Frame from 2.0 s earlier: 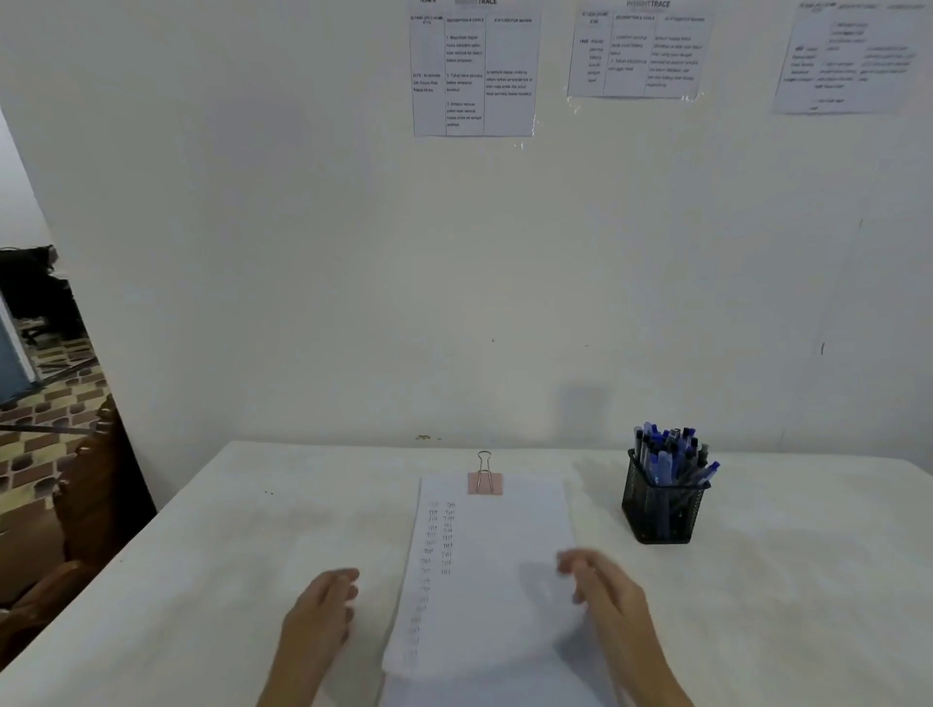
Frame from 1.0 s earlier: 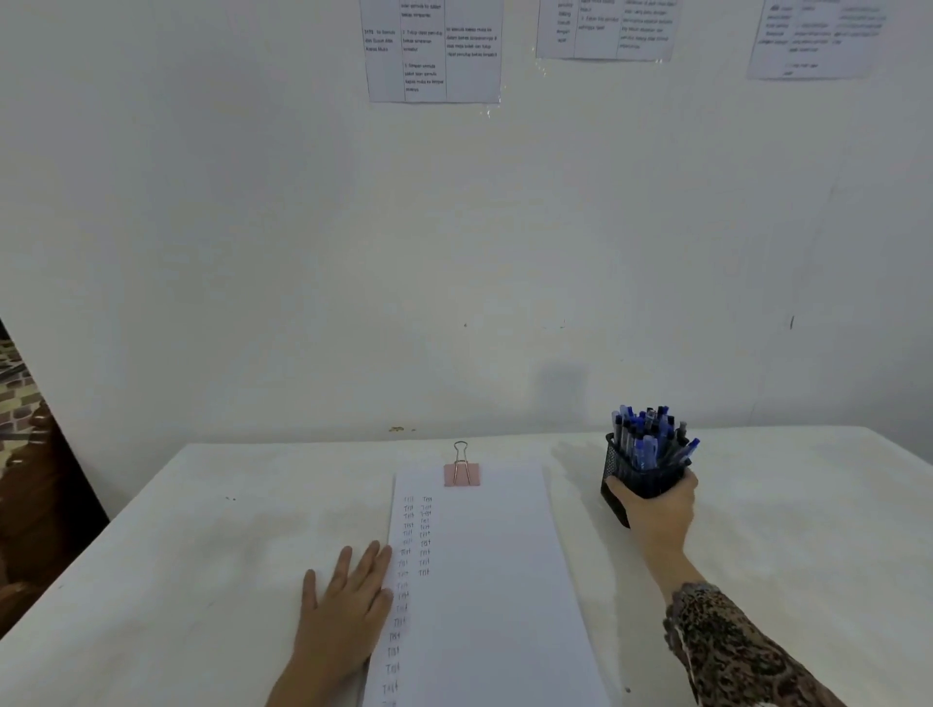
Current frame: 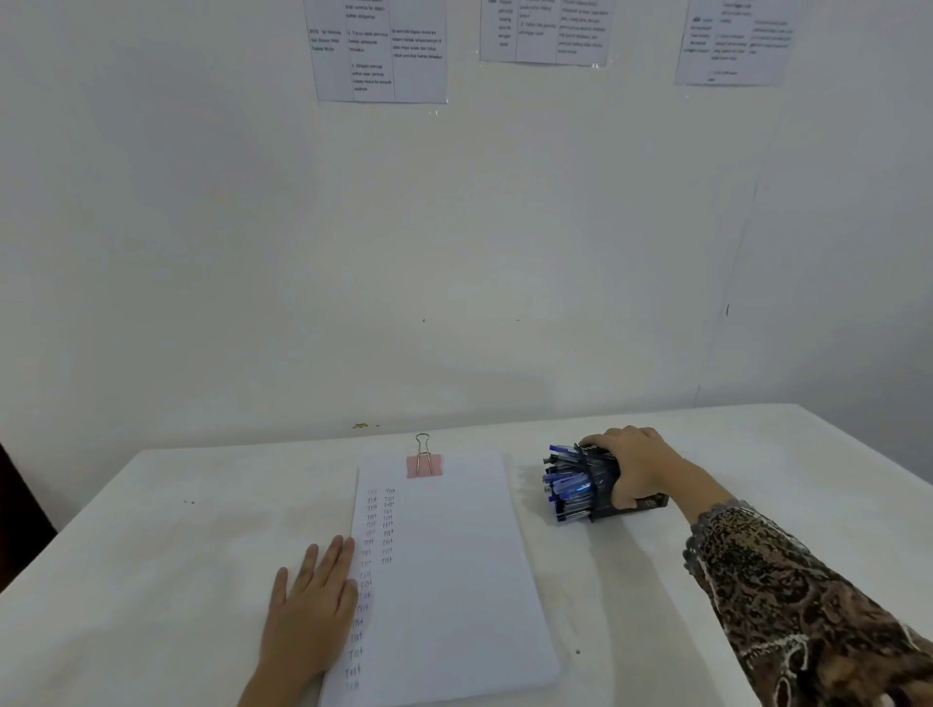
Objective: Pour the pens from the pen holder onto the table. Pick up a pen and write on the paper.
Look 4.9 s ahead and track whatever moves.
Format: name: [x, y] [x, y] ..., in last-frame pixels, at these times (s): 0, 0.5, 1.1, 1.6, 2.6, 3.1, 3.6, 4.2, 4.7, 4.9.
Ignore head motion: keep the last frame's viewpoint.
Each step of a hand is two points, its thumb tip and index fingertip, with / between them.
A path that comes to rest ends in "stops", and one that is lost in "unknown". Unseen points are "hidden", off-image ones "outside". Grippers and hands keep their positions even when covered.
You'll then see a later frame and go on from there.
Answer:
black mesh pen holder: [621, 483] [617, 479] [608, 450] [640, 465] [643, 410] [641, 423] [645, 433] stops
bunch of blue and black pens: [574, 483] [565, 480] [542, 471] [541, 487] [556, 496] [556, 496] [556, 496] [574, 490] [601, 495] [610, 494]
left hand: [342, 584]/[324, 530] [341, 587]/[327, 530] [341, 585]/[332, 526] [346, 581]/[339, 523] [347, 580]/[340, 522] [348, 595]/[354, 570] [341, 580]/[333, 519] stops
right hand: [626, 503]/[581, 445] [614, 499]/[577, 433] [613, 463]/[566, 419] [651, 478]/[601, 431] [628, 425]/[678, 393] [626, 435]/[673, 409] [636, 448]/[676, 420] [453, 500]/[459, 449] [529, 496]/[526, 498] [545, 494]/[537, 497]

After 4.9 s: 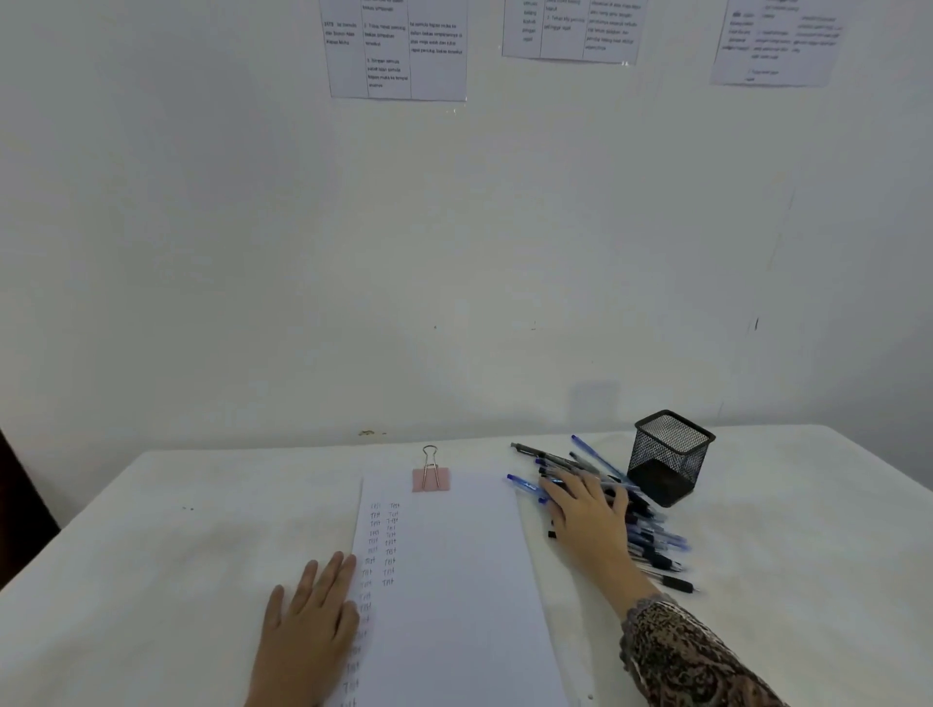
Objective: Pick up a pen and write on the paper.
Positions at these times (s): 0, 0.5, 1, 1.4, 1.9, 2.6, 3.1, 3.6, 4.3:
bunch of blue and black pens: [627, 518] [609, 510] stops
blue ballpoint pen: hidden [557, 473] [591, 536] [570, 559] [521, 519] [458, 528] [455, 539] [443, 538] [420, 545]
right hand: [557, 516]/[548, 517] [577, 491]/[565, 486] [640, 513]/[597, 546] [617, 544]/[586, 568] [550, 497]/[511, 484] [419, 522]/[424, 524] [409, 555]/[437, 546] [403, 563]/[425, 556] [389, 573]/[403, 572]

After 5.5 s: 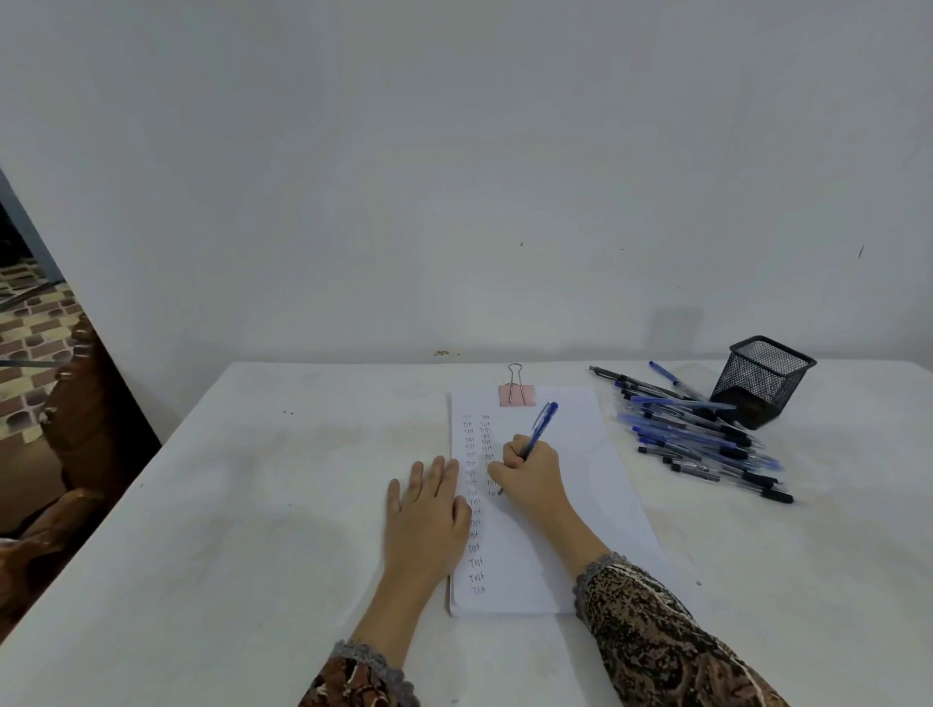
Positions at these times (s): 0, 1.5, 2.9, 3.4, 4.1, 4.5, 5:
blue ballpoint pen: [529, 446] [603, 478] [732, 576] stops
clear pen with black grip: hidden hidden [720, 478] [707, 454] [561, 447] [545, 454] [530, 458]
right hand: [501, 468]/[525, 467] [608, 458]/[593, 460] [702, 476]/[699, 468] [756, 407]/[735, 421] [563, 422]/[552, 435] [499, 468]/[521, 467] [498, 479]/[522, 480]

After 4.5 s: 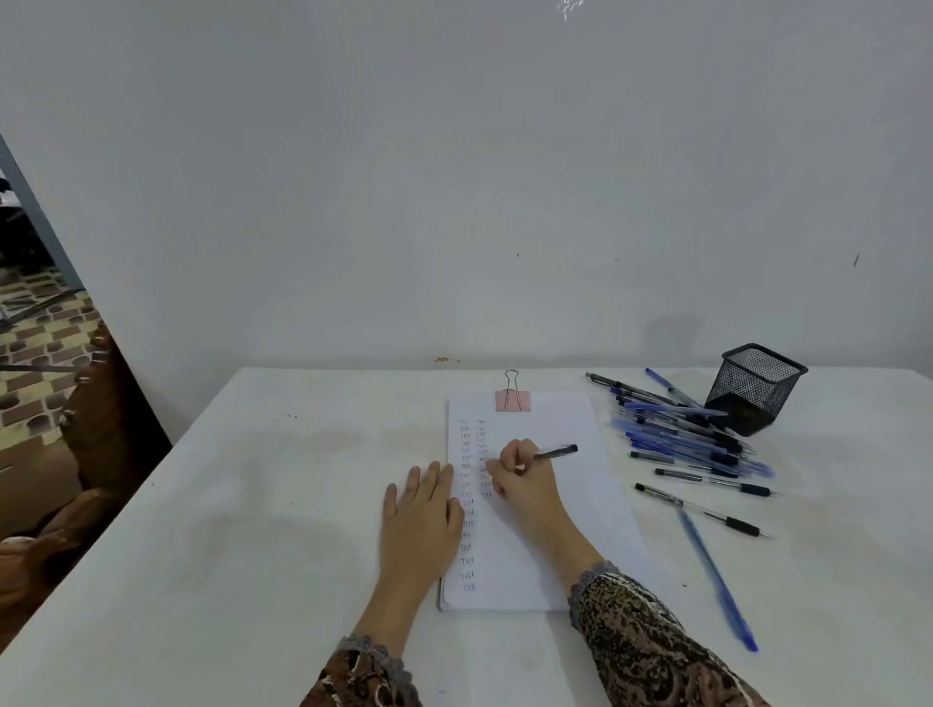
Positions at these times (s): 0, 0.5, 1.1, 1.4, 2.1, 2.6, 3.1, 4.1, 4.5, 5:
clear pen with black grip: [536, 458] [521, 461] [523, 460] [525, 460] [526, 461] [550, 475] [571, 469] [720, 558] [729, 563] [729, 563]
clear pen with black grip: [701, 510] [701, 510] [701, 510] [701, 510] [701, 510] [701, 510] [701, 510] [701, 510] [702, 496] [739, 433]
right hand: [492, 470]/[512, 470] [491, 481]/[512, 482] [493, 480]/[517, 481] [496, 479]/[519, 482] [501, 477]/[523, 479] [570, 431]/[542, 454] [581, 450]/[568, 460] [718, 554]/[719, 554] [724, 503]/[716, 499] [740, 454]/[723, 432]

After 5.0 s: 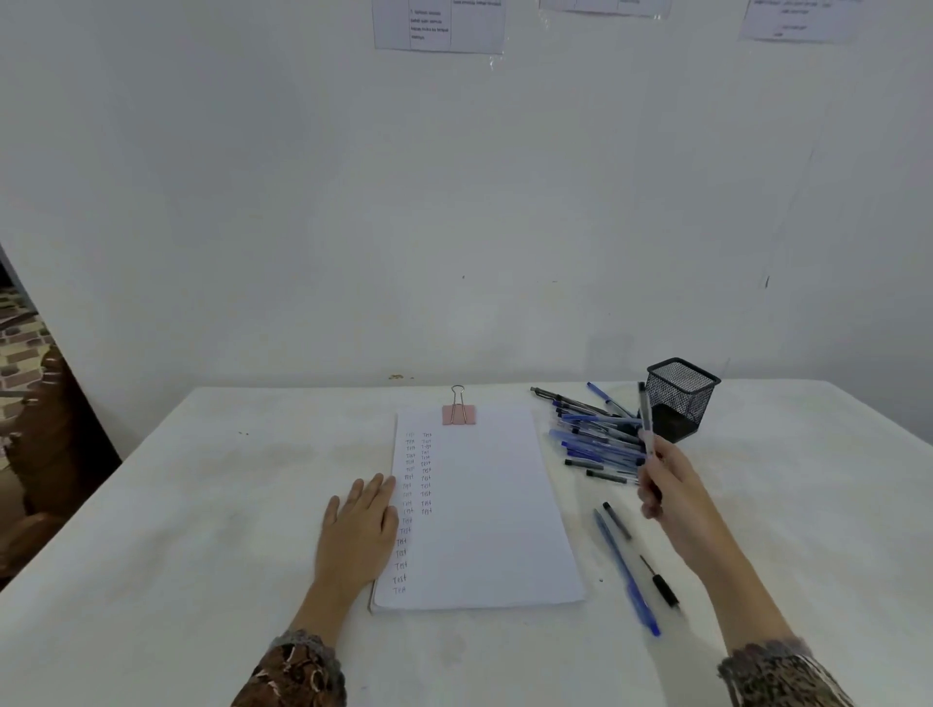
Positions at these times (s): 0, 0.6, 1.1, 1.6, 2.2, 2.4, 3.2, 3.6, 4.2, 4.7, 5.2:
clear pen with black grip: [647, 437] [550, 496] [485, 471] [472, 477] [452, 479] [454, 477] [452, 473] [471, 473] [486, 486] [494, 491] [633, 480]
right hand: [649, 457]/[634, 437] [607, 473]/[566, 506] [488, 435]/[466, 429] [436, 490]/[455, 491] [429, 499]/[444, 498] [430, 497]/[447, 499] [434, 493]/[450, 495] [438, 490]/[460, 494] [492, 452]/[477, 454] [504, 462]/[491, 469] [633, 483]/[629, 478]

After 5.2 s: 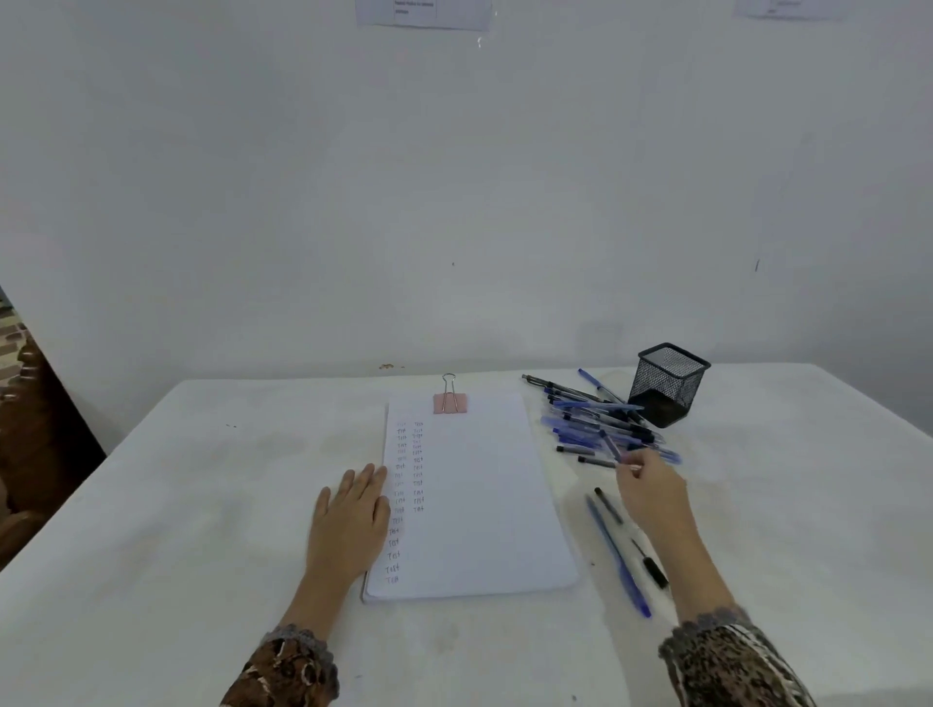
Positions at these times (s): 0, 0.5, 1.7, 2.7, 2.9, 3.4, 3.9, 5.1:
clear pen with black grip: [624, 465] [626, 522] hidden [635, 552] stops
clear pen with black grip: [621, 466] [621, 466] [582, 430] [466, 474] [459, 470] [445, 468] [449, 474] [511, 472]
right hand: [624, 468]/[621, 463] [607, 524]/[629, 524] [620, 386]/[592, 405] [423, 481]/[435, 482] [427, 496]/[447, 491] [418, 500]/[436, 496] [424, 496]/[440, 496] [512, 458]/[504, 451]

